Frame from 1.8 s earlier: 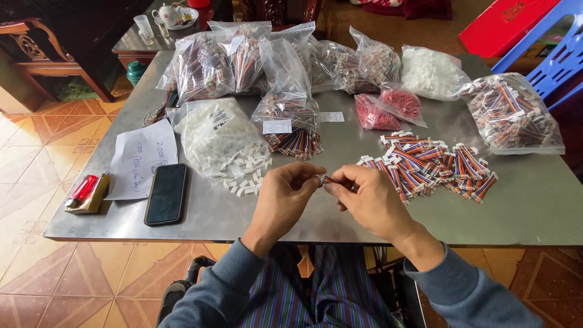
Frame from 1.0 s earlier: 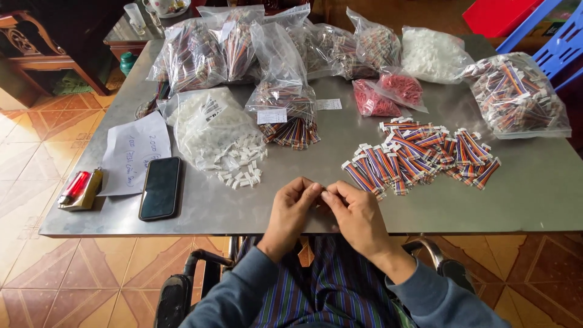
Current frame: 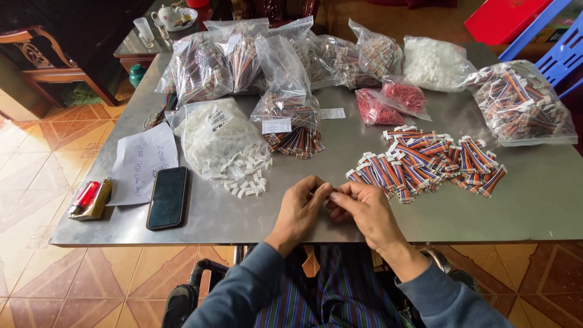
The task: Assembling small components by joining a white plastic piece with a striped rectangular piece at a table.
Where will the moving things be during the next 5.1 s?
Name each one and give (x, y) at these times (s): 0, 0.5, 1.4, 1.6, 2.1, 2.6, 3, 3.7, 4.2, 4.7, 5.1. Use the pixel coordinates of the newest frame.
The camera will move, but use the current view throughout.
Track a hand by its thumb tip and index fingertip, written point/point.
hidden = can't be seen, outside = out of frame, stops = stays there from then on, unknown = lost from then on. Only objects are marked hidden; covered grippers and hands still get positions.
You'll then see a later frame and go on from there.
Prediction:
striped ribbon cable: (333, 193) (356, 199) hidden hidden hidden hidden hidden hidden hidden hidden hidden
striped ribbon cable: hidden hidden (321, 182) (326, 186) (321, 181) (322, 183) (322, 186) (325, 203) (318, 223) (325, 234) (331, 233)
left hand: (329, 183)/(328, 195) (294, 150)/(289, 152) (318, 198)/(321, 204) (331, 212)/(310, 198) (315, 202)/(319, 210) (315, 206)/(317, 215) (316, 207)/(320, 216) (318, 221)/(320, 231) (322, 200)/(316, 205) (325, 208)/(320, 208) (329, 209)/(322, 207)
right hand: (330, 194)/(330, 199) (344, 186)/(341, 188) (314, 174)/(317, 190) (319, 179)/(333, 197) (312, 199)/(316, 203) (315, 202)/(320, 202) (314, 202)/(313, 206) (323, 198)/(327, 199) (311, 212)/(308, 214) (307, 220)/(323, 229) (312, 221)/(326, 228)

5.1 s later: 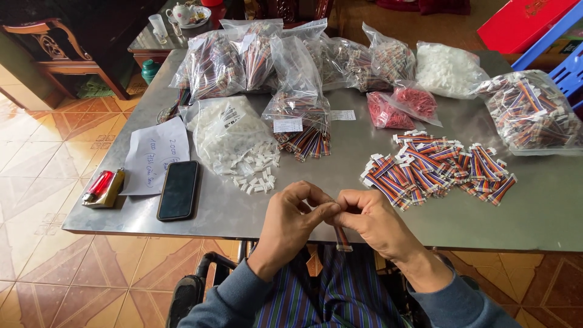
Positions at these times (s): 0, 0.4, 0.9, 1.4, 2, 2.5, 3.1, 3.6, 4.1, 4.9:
striped ribbon cable: (341, 231) (333, 208) (325, 209) (333, 203) (335, 193) (335, 191) (338, 191) (341, 194) stops
small white plastic connector: hidden hidden hidden hidden (321, 195) (328, 188) (331, 188) stops
left hand: (339, 207)/(333, 205) (331, 206)/(326, 208) (324, 220)/(319, 204) (270, 188)/(263, 187) (325, 199)/(324, 191) (324, 187)/(329, 183) (327, 186)/(332, 183) (331, 187)/(335, 184) stops
right hand: (322, 218)/(335, 226) (325, 213)/(329, 220) (325, 211)/(322, 216) (332, 205)/(334, 210) (334, 196)/(337, 204) (338, 194)/(340, 203) (343, 194)/(341, 199) (343, 195)/(344, 205) (341, 196)/(346, 203) (349, 191)/(347, 197)

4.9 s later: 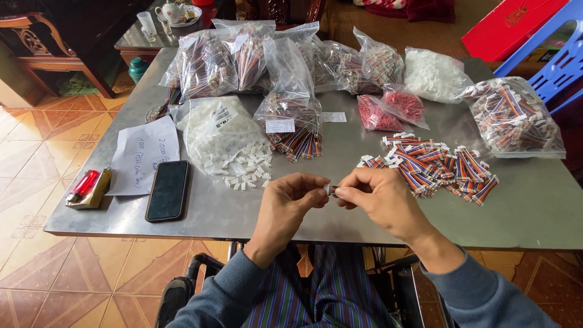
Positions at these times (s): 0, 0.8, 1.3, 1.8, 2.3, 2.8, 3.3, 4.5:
striped ribbon cable: (334, 190) (336, 188) (334, 187) (333, 190) (331, 187) (322, 198) (325, 208) (326, 209)
small white plastic connector: (327, 189) (328, 186) (327, 187) (325, 188) (323, 184) (318, 195) (316, 197) (313, 197)
left hand: (325, 191)/(327, 181) (325, 188)/(327, 179) (323, 189)/(327, 180) (320, 188)/(326, 180) (317, 186)/(321, 177) (318, 189)/(323, 195) (313, 190)/(318, 203) (309, 188)/(313, 204)
right hand: (340, 192)/(339, 198) (336, 194)/(340, 204) (335, 189)/(338, 195) (330, 192)/(335, 197) (333, 191)/(331, 196) (319, 197)/(317, 208) stops

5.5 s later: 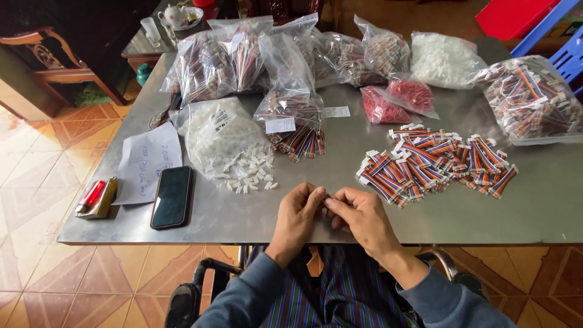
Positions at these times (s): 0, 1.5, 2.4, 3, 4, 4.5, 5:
striped ribbon cable: (330, 199) (358, 179) stops
striped ribbon cable: hidden (323, 188) (326, 213) (326, 233) (325, 199) (326, 195) (323, 194)
left hand: (322, 188)/(324, 203) (327, 208)/(311, 190) (329, 234)/(317, 211) (325, 208)/(323, 210) (276, 186)/(275, 182) (307, 192)/(310, 187) (311, 188)/(317, 184)
right hand: (328, 198)/(326, 208) (321, 200)/(321, 195) (322, 205)/(324, 207) (311, 219)/(320, 226) (324, 200)/(324, 205) stops

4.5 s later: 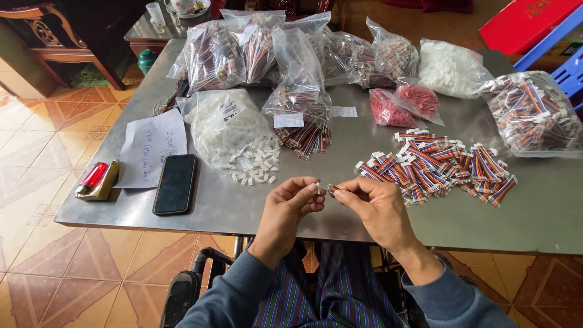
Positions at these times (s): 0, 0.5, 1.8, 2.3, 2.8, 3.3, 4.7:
small white plastic connector: (318, 188) (325, 186) (333, 191) (328, 187) (329, 186) (326, 185) hidden
left hand: (316, 186)/(317, 183) (320, 183)/(325, 179) (329, 194)/(329, 180) (326, 190)/(328, 178) (326, 189)/(328, 177) (323, 187)/(327, 177) (331, 186)/(335, 195)

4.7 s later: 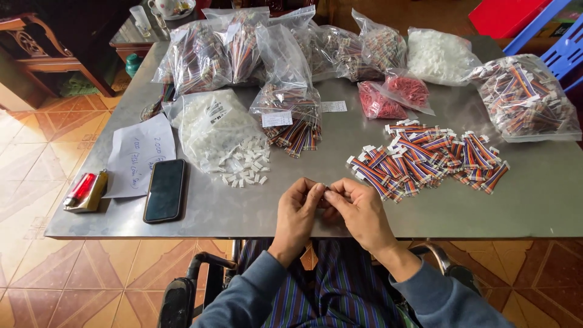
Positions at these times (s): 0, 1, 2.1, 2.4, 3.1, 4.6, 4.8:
striped ribbon cable: (326, 191) hidden (373, 182) stops
striped ribbon cable: hidden (307, 152) (327, 188) (328, 205) (326, 225) (326, 192) (324, 189)
left hand: (322, 185)/(327, 193) (308, 174)/(298, 162) (324, 212)/(322, 216) (327, 224)/(324, 230) (323, 200)/(319, 199) (289, 183)/(286, 177) (306, 184)/(312, 181)
right hand: (324, 191)/(321, 201) (348, 169)/(354, 169) (320, 198)/(321, 200) (322, 197)/(328, 202) (309, 213)/(315, 219) (325, 194)/(327, 201) (325, 191)/(325, 197)

